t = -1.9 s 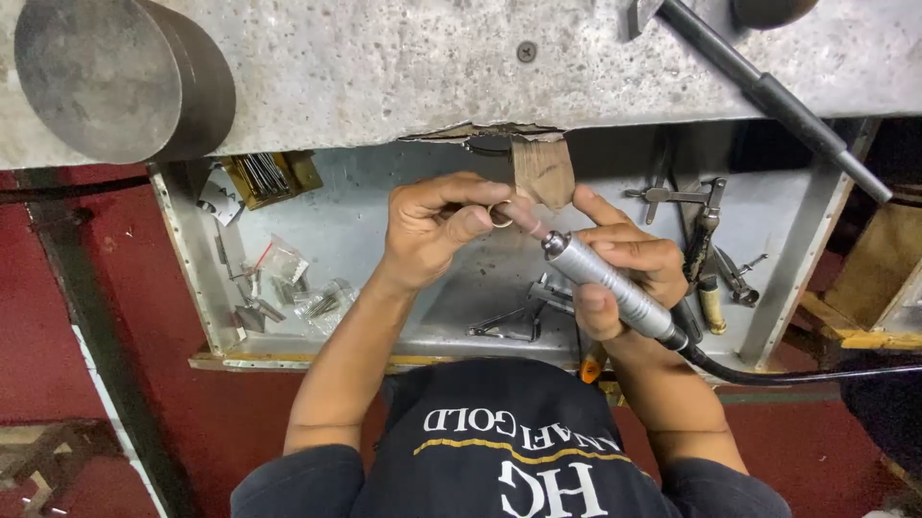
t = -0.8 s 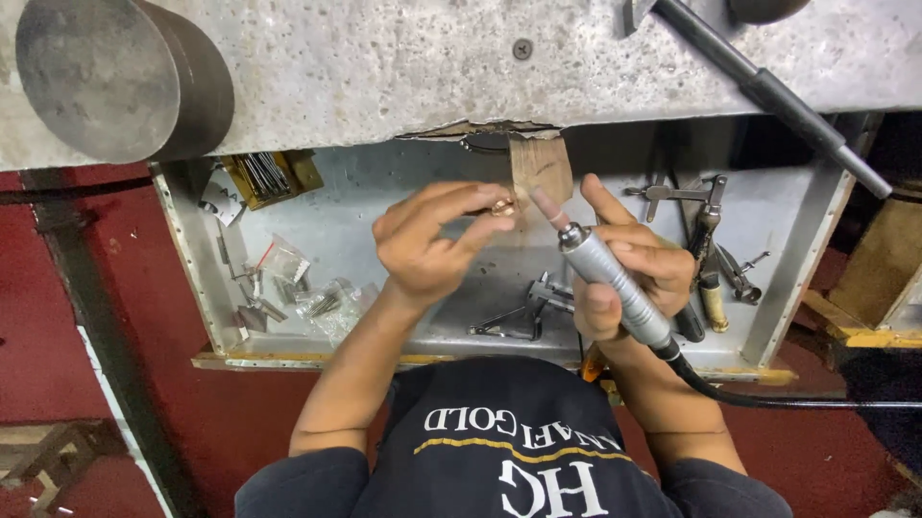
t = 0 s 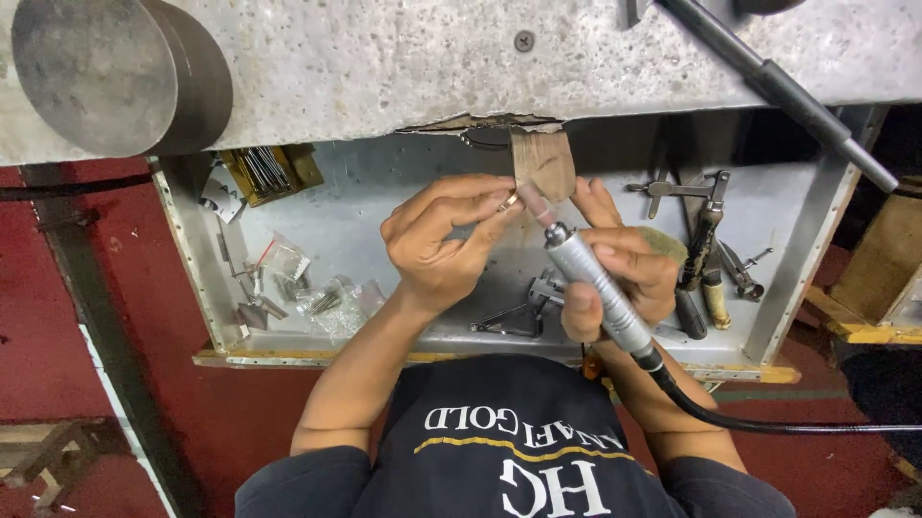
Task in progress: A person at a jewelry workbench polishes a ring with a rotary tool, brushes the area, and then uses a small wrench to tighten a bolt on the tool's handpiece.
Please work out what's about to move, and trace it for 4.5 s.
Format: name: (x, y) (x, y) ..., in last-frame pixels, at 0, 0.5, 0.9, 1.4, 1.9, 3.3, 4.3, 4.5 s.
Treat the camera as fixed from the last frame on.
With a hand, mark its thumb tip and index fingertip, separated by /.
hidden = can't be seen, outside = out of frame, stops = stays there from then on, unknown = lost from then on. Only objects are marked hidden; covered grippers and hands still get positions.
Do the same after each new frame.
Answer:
gold ring: (507, 203) (510, 207) (511, 205) (508, 208) (508, 210) (512, 211) (491, 214) (501, 216)
silver rotary tool handpiece: (599, 292) (596, 291) (597, 289) (595, 297) (592, 299) (606, 289) (625, 298) (621, 303)
pink sanding bit: (536, 203) (532, 207) (533, 203) (529, 216) (528, 216) (529, 213) (546, 225) (533, 230)
left hand: (518, 200)/(506, 201) (509, 203)/(505, 205) (515, 204)/(506, 206) (516, 203)/(507, 207) (514, 204)/(504, 208) (517, 219)/(513, 208) (489, 228)/(479, 163) (503, 232)/(511, 201)
right hand: (572, 281)/(596, 247) (570, 286)/(592, 249) (573, 279)/(599, 247) (564, 289)/(583, 258) (566, 288)/(587, 257) (582, 280)/(600, 253) (606, 295)/(623, 265) (602, 305)/(617, 267)

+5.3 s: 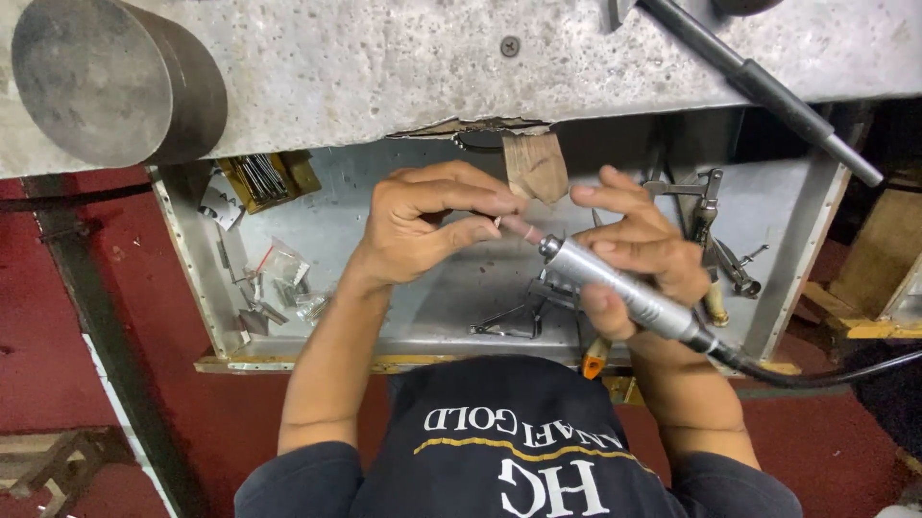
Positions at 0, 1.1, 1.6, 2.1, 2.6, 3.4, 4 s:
gold ring: (497, 223) (502, 224) (497, 204) (502, 208) (505, 208) (474, 210) (500, 218)
silver rotary tool handpiece: (622, 289) (628, 291) (593, 302) (590, 298) (591, 296) (620, 297) (620, 294)
pink sanding bit: (520, 229) (525, 228) (516, 220) (524, 216) (530, 208) (541, 212) (516, 232)
left hand: (500, 231)/(510, 204) (509, 228)/(514, 206) (505, 207)/(492, 201) (510, 209)/(494, 210) (514, 209)/(496, 213) (492, 233)/(475, 220) (506, 240)/(515, 194)
right hand: (591, 285)/(602, 257) (594, 280)/(603, 256) (560, 292)/(581, 267) (558, 288)/(585, 261) (561, 287)/(592, 258) (598, 294)/(621, 264) (589, 292)/(601, 264)

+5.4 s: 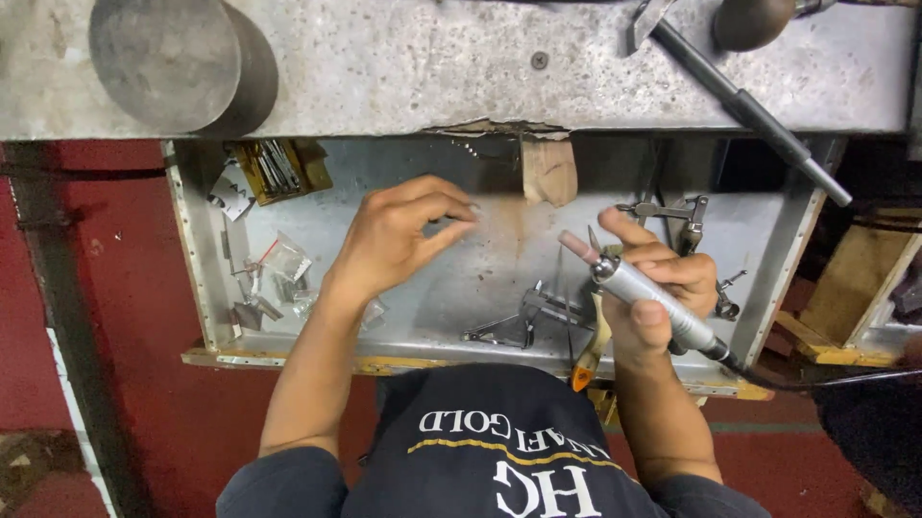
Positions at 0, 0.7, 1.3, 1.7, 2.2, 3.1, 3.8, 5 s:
silver rotary tool handpiece: (655, 304) (610, 195) stops
paintbrush with orange-tipped handle: (599, 331) (599, 331) (600, 343) (686, 364) (548, 323) (555, 339) (605, 354) (544, 288)
pink sanding bit: (576, 246) (550, 149) (550, 149) (550, 149) (550, 149) hidden hidden hidden
left hand: (474, 223)/(473, 218) (417, 300)/(417, 288) (419, 347)/(421, 326) (413, 286)/(451, 245) (455, 273)/(495, 238) (564, 249)/(450, 198) (576, 253)/(478, 191) (460, 304)/(472, 184)
right hand: (642, 307)/(649, 276) (617, 196)/(607, 200) (629, 337)/(594, 304) (640, 320)/(671, 320) (526, 297)/(536, 283) (555, 280)/(545, 251) (552, 284)/(565, 264) (548, 226)/(548, 223)

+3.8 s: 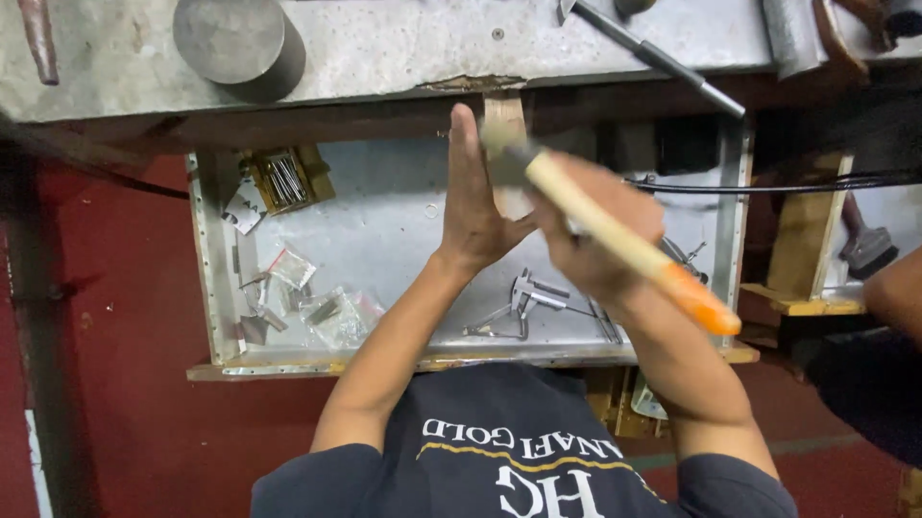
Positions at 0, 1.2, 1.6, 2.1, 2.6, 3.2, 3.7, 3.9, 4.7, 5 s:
silver rotary tool handpiece: (578, 175) (578, 175) (578, 175) (565, 174) (563, 226) (556, 265) (570, 267) (656, 231) (505, 238) (505, 234)
paintbrush with orange-tipped handle: (583, 209) (529, 187) (505, 281) (418, 237) (441, 213) (469, 227) (478, 221) (562, 295) (577, 304) (577, 304)
pink sanding bit: hidden hidden hidden hidden hidden hidden hidden (581, 188) (418, 218) (416, 216)
left hand: (555, 199)/(469, 130) (463, 220)/(463, 136) (449, 210)/(474, 165) (468, 243)/(445, 229) (474, 216)/(445, 205) (510, 251)/(513, 249) (514, 241)/(489, 224) (561, 268)/(577, 250) (503, 239)/(517, 209) (476, 238)/(516, 210)
right hand: (536, 187)/(544, 167) (527, 153)/(527, 151) (498, 264)/(496, 238) (580, 187)/(592, 169) (563, 241)/(576, 220) (548, 279)/(572, 260) (565, 285)/(589, 272) (648, 248)/(670, 235) (768, 286)/(795, 290) (694, 291)/(713, 294)

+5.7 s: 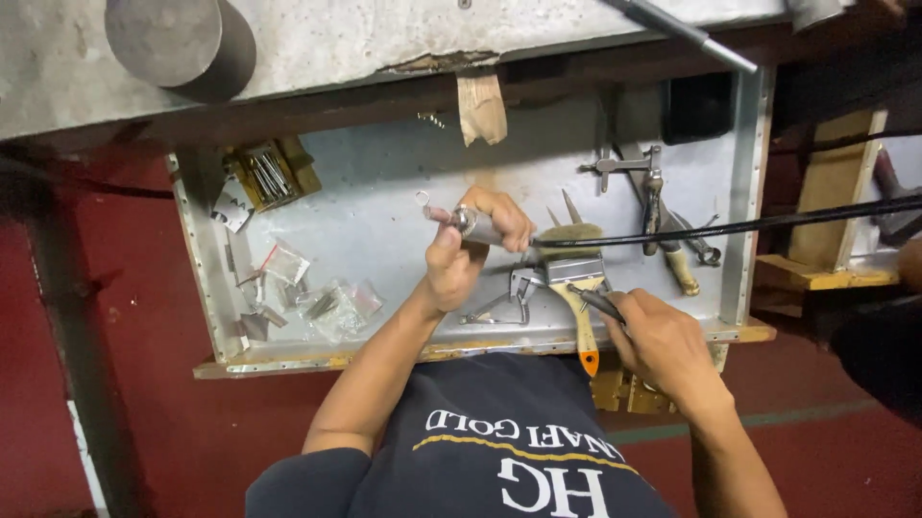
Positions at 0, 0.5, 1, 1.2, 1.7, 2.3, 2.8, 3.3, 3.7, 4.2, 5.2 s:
silver rotary tool handpiece: (487, 230) (520, 272) (534, 272) (554, 272) (512, 285) (511, 287) (524, 292) (530, 282) (547, 262) (610, 212) (588, 222)
paintbrush with orange-tipped handle: (576, 283) (576, 283) (576, 283) (576, 283) (576, 283) (576, 283) (576, 283) (576, 283) (576, 283) (576, 283) (548, 221)
chuck key wrench with dark handle: (602, 304) (621, 277) (542, 288) (537, 268) (546, 302) (571, 300) (575, 303) (561, 272) (602, 287) (622, 253) (619, 284)
pink sanding bit: (436, 214) (500, 250) (521, 259) (517, 260) (506, 261) (507, 270) (521, 286) (523, 264) (464, 205) (473, 233) (431, 278)
left hand: (449, 227)/(510, 229) (514, 272)/(538, 295) (538, 265)/(538, 300) (554, 281)/(558, 308) (509, 272)/(525, 306) (492, 273)/(530, 316) (502, 283)/(540, 313) (511, 257)/(543, 299) (459, 212)/(496, 216) (470, 246)/(476, 258) (418, 288)/(420, 295)
right hand: (609, 319)/(613, 303) (598, 285)/(596, 248) (614, 284)/(613, 277) (611, 256)/(600, 231) (574, 311)/(578, 270) (586, 316)/(582, 277) (592, 328)/(594, 286) (583, 266)/(588, 276) (571, 299)/(594, 298) (625, 268)/(634, 237) (509, 240)/(526, 258)

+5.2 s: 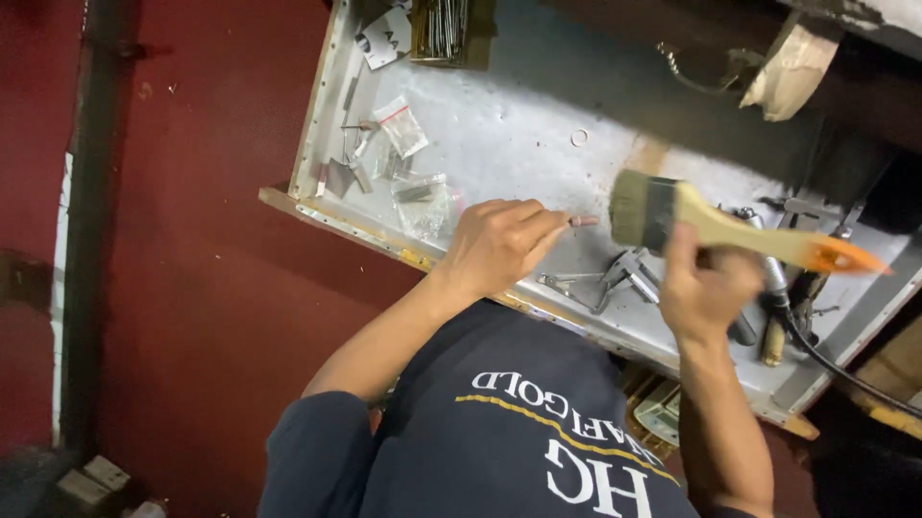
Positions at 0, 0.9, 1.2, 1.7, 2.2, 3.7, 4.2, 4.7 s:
silver rotary tool handpiece: (766, 256) (766, 256) (766, 256) (766, 256) (766, 256) (726, 282) (750, 202) (730, 191)
paintbrush with orange-tipped handle: (706, 224) (677, 247) (660, 254) (654, 234) (664, 275) (684, 307) stops
chuck key wrench with dark handle: (739, 327) (739, 327) (739, 327) (739, 327) (739, 327) hidden (750, 302) (739, 261)
pink sanding bit: (582, 222) (340, 169) hidden hidden hidden hidden hidden hidden
small gray polishing bit: hidden hidden (443, 188) (471, 175) hidden (694, 209) (683, 153) (658, 145)
left hand: (563, 225)/(557, 233) (357, 183)/(339, 175) (440, 196)/(448, 181) (468, 193)/(473, 174) (358, 146)/(354, 144) (710, 210)/(690, 217) (704, 147)/(679, 159) (681, 138)/(658, 152)
right hand: (666, 223)/(667, 249) (656, 240)/(667, 237) (629, 252)/(646, 250) (627, 234)/(649, 227) (644, 265)/(657, 269) (730, 285)/(749, 269) (737, 315)/(754, 307) (721, 275)/(743, 279)

